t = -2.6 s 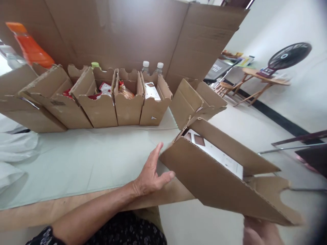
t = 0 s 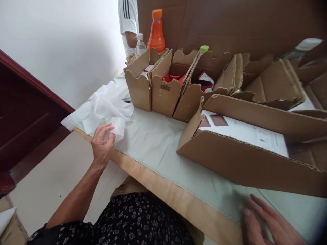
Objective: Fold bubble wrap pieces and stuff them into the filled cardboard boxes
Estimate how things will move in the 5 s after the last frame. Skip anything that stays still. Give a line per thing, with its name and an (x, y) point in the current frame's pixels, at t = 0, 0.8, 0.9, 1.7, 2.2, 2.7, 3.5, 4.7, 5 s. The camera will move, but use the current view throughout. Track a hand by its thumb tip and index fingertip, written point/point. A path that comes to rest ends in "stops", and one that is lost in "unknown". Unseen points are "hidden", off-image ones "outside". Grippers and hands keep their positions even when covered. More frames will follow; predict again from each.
bubble wrap strip: (115, 128) (180, 197) (183, 195) (184, 183) (189, 185) (184, 182) (159, 170) (154, 148) (158, 158)
left hand: (113, 132)/(116, 128) (181, 190)/(180, 187) (183, 192)/(184, 187) (152, 152)/(149, 146) (151, 151)/(151, 132) (172, 197)/(181, 178) (150, 125)/(152, 120) (144, 165)/(145, 147) (148, 181)/(154, 175)
right hand: (243, 210)/(241, 202) (243, 213)/(248, 201) (244, 227)/(250, 205) (245, 214)/(241, 214) (247, 213)/(274, 208) (263, 233)/(267, 219) (179, 219)/(178, 195) (169, 178)/(157, 172) (169, 181)/(160, 174)

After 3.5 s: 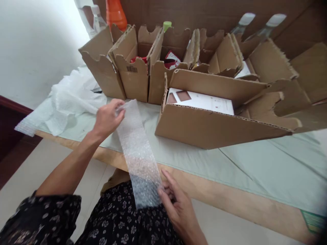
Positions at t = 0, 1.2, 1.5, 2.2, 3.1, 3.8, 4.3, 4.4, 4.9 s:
bubble wrap strip: (139, 153) (131, 134) (137, 142) (138, 146) (134, 149) (210, 158) (255, 113) (247, 112) (244, 112)
left hand: (123, 111)/(125, 106) (124, 152)/(121, 134) (129, 166)/(133, 158) (131, 156)/(133, 150) (127, 157)/(117, 138) (159, 161)/(147, 119) (161, 133)/(160, 118) (160, 133)/(160, 118) (164, 134)/(158, 110)
right hand: (161, 188)/(159, 170) (149, 157)/(138, 155) (148, 160)/(141, 156) (146, 158)/(144, 150) (144, 154)/(139, 148) (243, 169)/(234, 157) (242, 91)/(266, 104) (238, 103)/(253, 110) (280, 133)/(285, 119)

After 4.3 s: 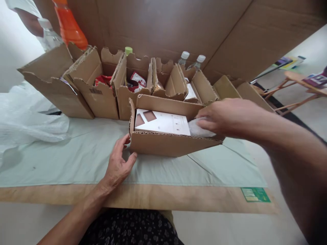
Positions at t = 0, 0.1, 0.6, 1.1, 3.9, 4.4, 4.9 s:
cardboard box with white carton: (171, 129) (171, 129) (171, 129) (164, 169) (216, 139) (219, 140) (234, 143)
bubble wrap strip: (199, 128) (195, 126) (193, 126) (195, 159) (222, 114) (223, 113) (217, 112)
left hand: (134, 152)/(131, 136) (134, 152)/(131, 137) (136, 153)/(128, 131) (130, 198)/(130, 171) (225, 227)/(243, 190) (226, 220)/(249, 189) (205, 194)/(231, 183)
right hand: (189, 111)/(204, 120) (189, 118)/(198, 123) (215, 143)/(215, 131) (183, 186)/(193, 159) unknown

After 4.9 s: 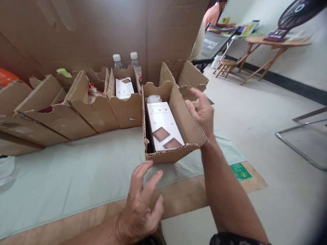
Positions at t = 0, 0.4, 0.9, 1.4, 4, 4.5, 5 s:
cardboard box with white carton: (169, 125) (169, 124) (166, 118) (161, 97) hidden hidden (162, 93)
bubble wrap strip: (154, 99) (155, 98) (153, 94) (150, 79) hidden hidden hidden
bubble wrap strip: hidden hidden hidden hidden outside outside (57, 200)
open cardboard box: (185, 78) (191, 79) (189, 85) stops
left hand: (153, 192)/(162, 171) (150, 171)/(141, 147) (154, 169)/(144, 142) (159, 142)/(149, 119) outside (13, 219)/(16, 215) (56, 212)/(60, 201)
right hand: (182, 99)/(184, 87) (192, 96)/(190, 93) (173, 145)/(176, 147) (169, 123)/(166, 121) (136, 160)/(138, 144) (110, 187)/(116, 169) (98, 191)/(97, 179)

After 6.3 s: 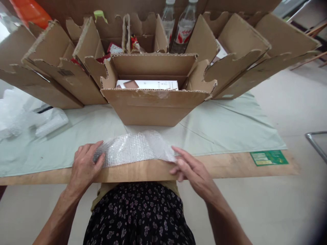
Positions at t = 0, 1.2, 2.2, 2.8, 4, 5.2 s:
bubble wrap strip: (135, 148) (142, 145) (155, 150) (121, 156) (111, 141) (113, 147)
left hand: (101, 152)/(103, 143) (110, 154)/(106, 134) (106, 149)/(105, 150) (104, 147)/(110, 132) (114, 173)/(111, 161) (101, 163)/(97, 150)
right hand: (178, 158)/(170, 149) (173, 150)/(175, 130) (194, 148)/(195, 146) (142, 189)/(146, 163) (129, 159)/(119, 161) (123, 159)/(118, 154)

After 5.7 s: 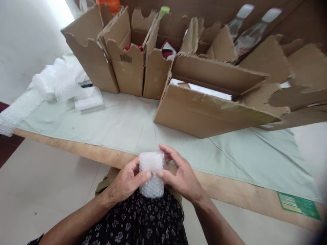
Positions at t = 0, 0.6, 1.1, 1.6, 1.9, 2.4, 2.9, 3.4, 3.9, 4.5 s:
taped cardboard box with white carton: (215, 101) (215, 101) (215, 101) (215, 101) (215, 101) (215, 101) (208, 106) (247, 98) (212, 121) (227, 108)
bubble wrap strip: (152, 174) (179, 181) (275, 98) (256, 102) (246, 105) (240, 107) (247, 107) (324, 100) (255, 114) (258, 85)
left hand: (152, 170)/(156, 159) (162, 185)/(173, 163) (159, 132)/(161, 131) (158, 134)/(162, 133) (159, 134)/(163, 133) (161, 133)/(163, 133) (167, 126)/(157, 100) (171, 147)/(157, 114) (176, 166)/(167, 137) (201, 185)/(205, 153)
right hand: (156, 168)/(157, 150) (203, 177)/(196, 171) (295, 98)/(298, 69) unknown

